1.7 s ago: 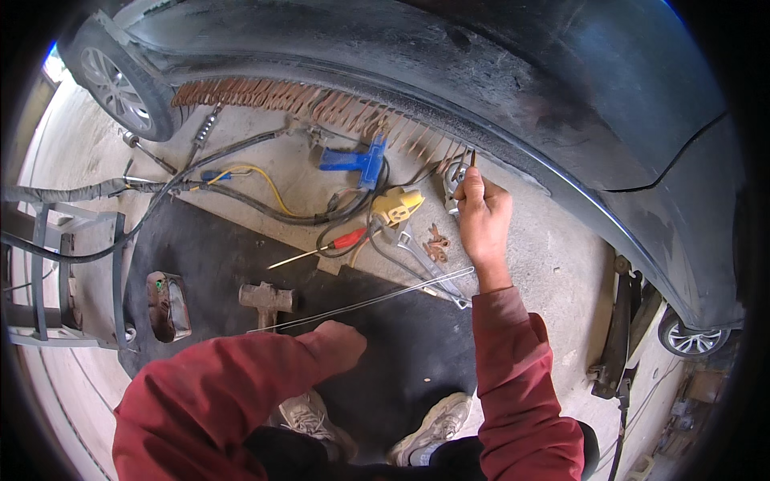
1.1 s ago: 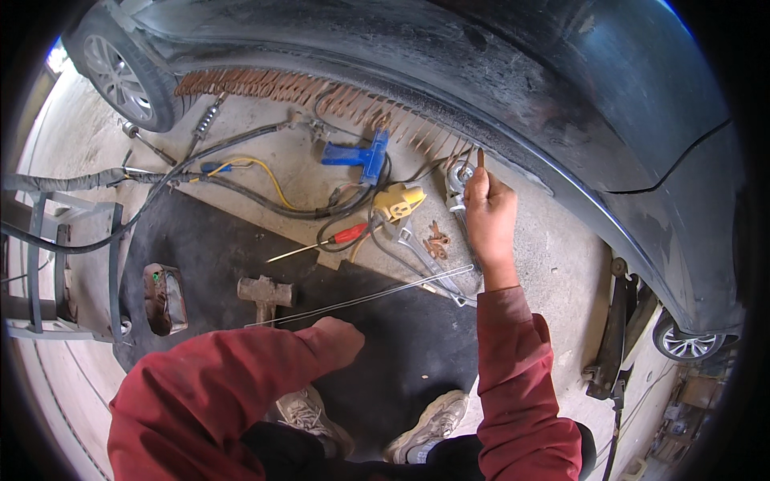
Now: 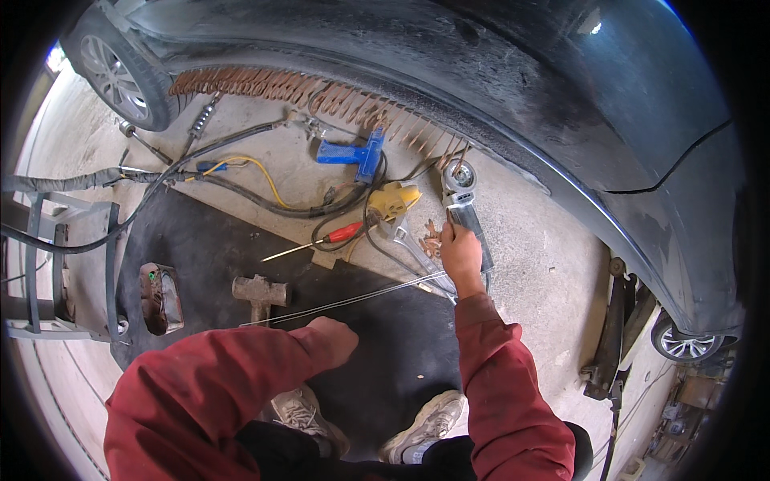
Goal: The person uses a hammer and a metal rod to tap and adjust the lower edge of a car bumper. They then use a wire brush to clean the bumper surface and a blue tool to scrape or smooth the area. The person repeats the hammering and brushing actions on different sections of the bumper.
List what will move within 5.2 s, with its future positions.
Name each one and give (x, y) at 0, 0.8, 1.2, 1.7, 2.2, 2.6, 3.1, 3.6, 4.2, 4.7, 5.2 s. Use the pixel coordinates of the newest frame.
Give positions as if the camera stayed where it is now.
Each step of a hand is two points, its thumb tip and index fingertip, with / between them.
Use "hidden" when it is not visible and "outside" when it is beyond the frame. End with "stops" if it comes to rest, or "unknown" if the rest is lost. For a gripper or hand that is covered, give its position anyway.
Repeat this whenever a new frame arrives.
copper pull tab: (450, 154) (450, 154) (450, 154) (450, 154) (458, 145) (460, 147) (468, 153) (446, 201) hidden hidden hidden
copper pull tab: (443, 154) (443, 154) (443, 154) (443, 154) (443, 154) (443, 154) (443, 154) (443, 154) (449, 144) (434, 233) hidden
right hand: (444, 221)/(448, 233) (458, 161)/(453, 184) (474, 182)/(463, 199) (465, 168)/(441, 190) (455, 149)/(441, 174) (459, 152)/(450, 177) (477, 165)/(467, 188) (446, 199)/(446, 215) (443, 150)/(443, 177) (451, 208)/(436, 230) (433, 142)/(426, 171)

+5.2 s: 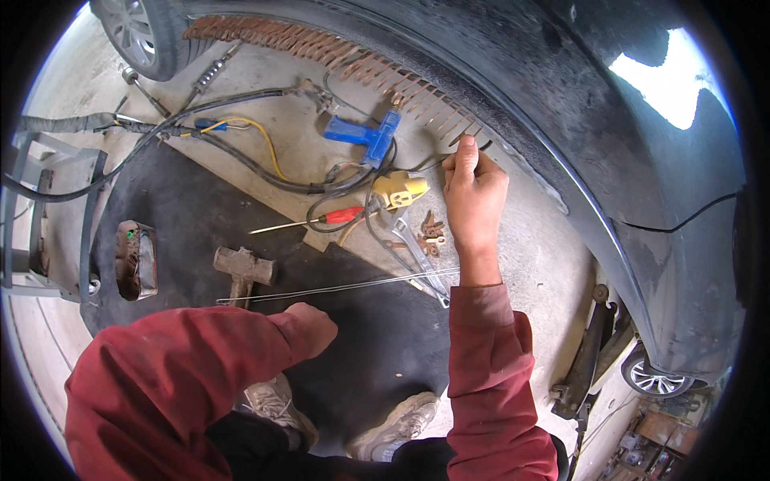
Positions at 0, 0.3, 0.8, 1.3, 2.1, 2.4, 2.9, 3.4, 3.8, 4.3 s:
long wire loop: (343, 286) (343, 286) (343, 286) (343, 286) (343, 286) (343, 286) (343, 286) (389, 280) (405, 309) (350, 217)
straight steel rod: hidden hidden hidden hidden hidden hidden (489, 320) (482, 327) (475, 336) (561, 288)
copper pull tab: (473, 132) (474, 138) (442, 233) hidden hidden hidden hidden hidden hidden hidden
copper pull tab: (458, 136) (458, 136) (458, 136) (464, 123) (469, 130) (470, 133) (453, 217) hidden hidden hidden
left hand: (316, 339)/(315, 340) (316, 340)/(313, 340) (319, 339)/(318, 340) (315, 343)/(311, 340) (313, 340)/(310, 338) (317, 341)/(312, 337) (340, 321)/(335, 314) (388, 288)/(378, 279) (407, 312)/(391, 305) (343, 234)/(331, 231)
right hand: (465, 138)/(449, 166) (471, 144)/(450, 165) (460, 210)/(439, 229) (461, 128)/(435, 157) (472, 135)/(449, 160) (475, 147)/(460, 163) (440, 224)/(442, 242) (484, 325)/(484, 330) (470, 346)/(478, 343) (573, 288)/(557, 289)

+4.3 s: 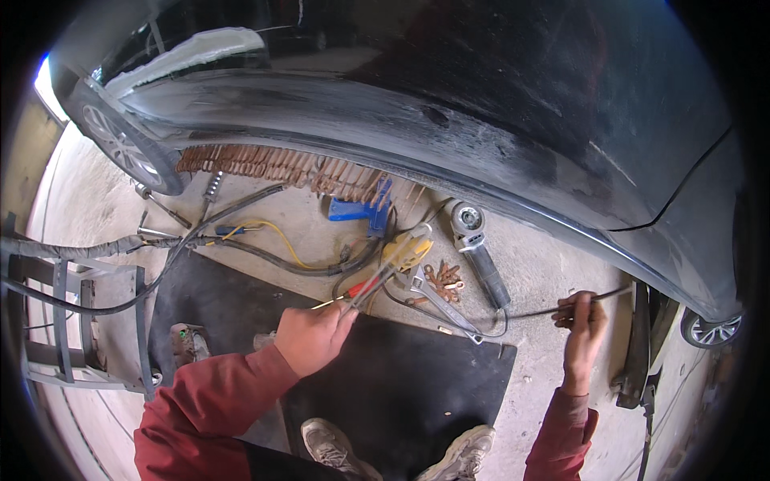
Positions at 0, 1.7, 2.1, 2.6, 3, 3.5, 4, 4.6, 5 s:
long wire loop: (361, 295) (323, 261) (327, 278) (349, 277) (370, 247) (394, 315) (353, 257) (334, 258) (337, 256)
straight steel rod: (563, 308) (522, 267) (524, 266) (465, 394) (464, 430) (450, 293) (513, 267) (517, 262) (505, 261)
left hand: (352, 315)/(343, 315) (326, 271)/(314, 278) (327, 293)/(317, 299) (343, 296)/(334, 298) (360, 265)/(358, 264) (382, 363)/(381, 313) (347, 265)/(355, 275) (340, 239)/(347, 249) (345, 238)/(351, 247)
right hand: (585, 297)/(570, 302) (596, 277)/(578, 271) (640, 310)/(614, 288) (519, 425)/(515, 429) (528, 423)/(526, 415) (500, 275)/(491, 274) (595, 291)/(580, 282) (577, 287)/(567, 284) (567, 288)/(556, 283)

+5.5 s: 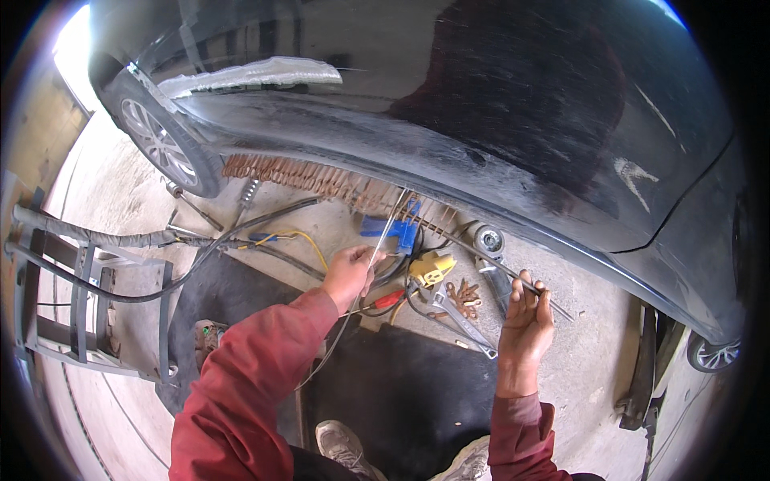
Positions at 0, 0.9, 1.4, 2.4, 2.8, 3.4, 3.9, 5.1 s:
long wire loop: (367, 272) (372, 258) (372, 251) (378, 239) (384, 221) (385, 217) (347, 284) (347, 284)
straight steel rod: (493, 263) (490, 251) (485, 247) (487, 245) (486, 245) (480, 243) (468, 237) (461, 231)
left hand: (378, 252)/(384, 261) (369, 247)/(380, 254) (390, 250)/(382, 266) (408, 244)/(397, 257) (399, 227)/(399, 234) (397, 224)/(402, 222) (383, 214)/(382, 211) (361, 192)/(370, 206)
right hand: (551, 293)/(539, 286) (555, 279)/(544, 273) (555, 279)/(546, 271) (558, 278)/(547, 270) (555, 274)/(546, 266) (549, 273)/(537, 263) (535, 265)/(524, 257) (529, 258)/(518, 252)

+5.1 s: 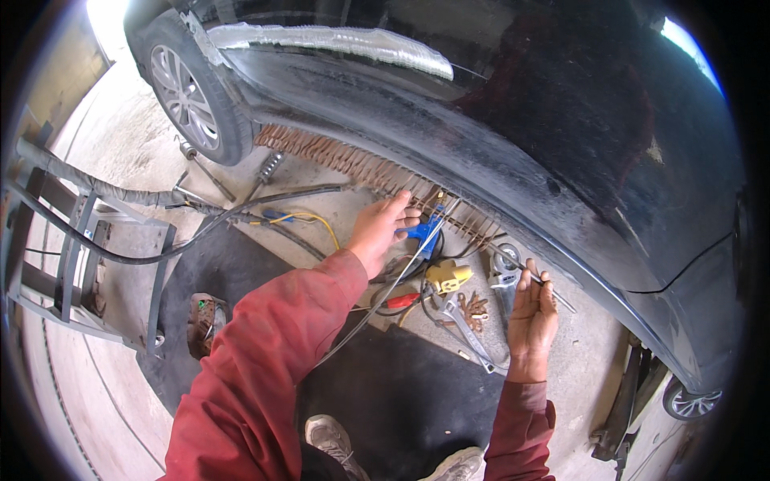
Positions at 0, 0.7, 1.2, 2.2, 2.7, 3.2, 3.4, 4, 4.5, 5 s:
sledgehammer: (319, 334) (319, 334) (319, 334) (319, 334) (319, 334) (319, 334) (319, 334) (319, 334) (319, 334) (309, 367)
straight steel rod: (493, 247) (490, 245) (484, 243) (478, 238) (474, 236) (468, 232) (466, 230) (458, 225) (460, 226) (445, 217)
left hand: (408, 190)/(411, 205) (408, 196)/(412, 210) (409, 195)/(412, 206) (388, 177)/(392, 193) (381, 173)/(389, 193) (381, 175)/(388, 192) (381, 176)/(389, 192) (380, 177)/(388, 191) (343, 221)/(353, 232) (313, 465)/(302, 460)
right hand: (552, 284)/(544, 276) (550, 282)/(540, 272) (541, 277)/(533, 267) (558, 282)/(538, 271) (564, 289)/(548, 284) (556, 284)/(540, 280) (554, 282)/(538, 279) (544, 271)/(528, 272) (541, 271)/(518, 272) (469, 308)/(446, 312)

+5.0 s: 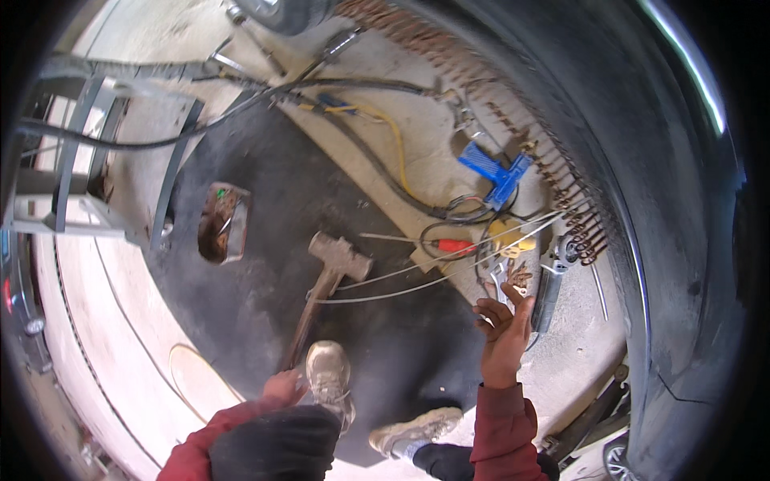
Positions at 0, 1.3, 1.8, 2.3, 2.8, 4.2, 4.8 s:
sledgehammer: (327, 279) (251, 394) (319, 397) (358, 393) (327, 438) (317, 416) (311, 420)
long wire loop: (436, 272) (436, 272) (436, 272) (436, 272) (429, 363) (426, 344) (424, 343)
left hand: (305, 384)/(295, 376) outside unknown
right hand: (529, 300)/(502, 288) outside outside outside outside outside outside

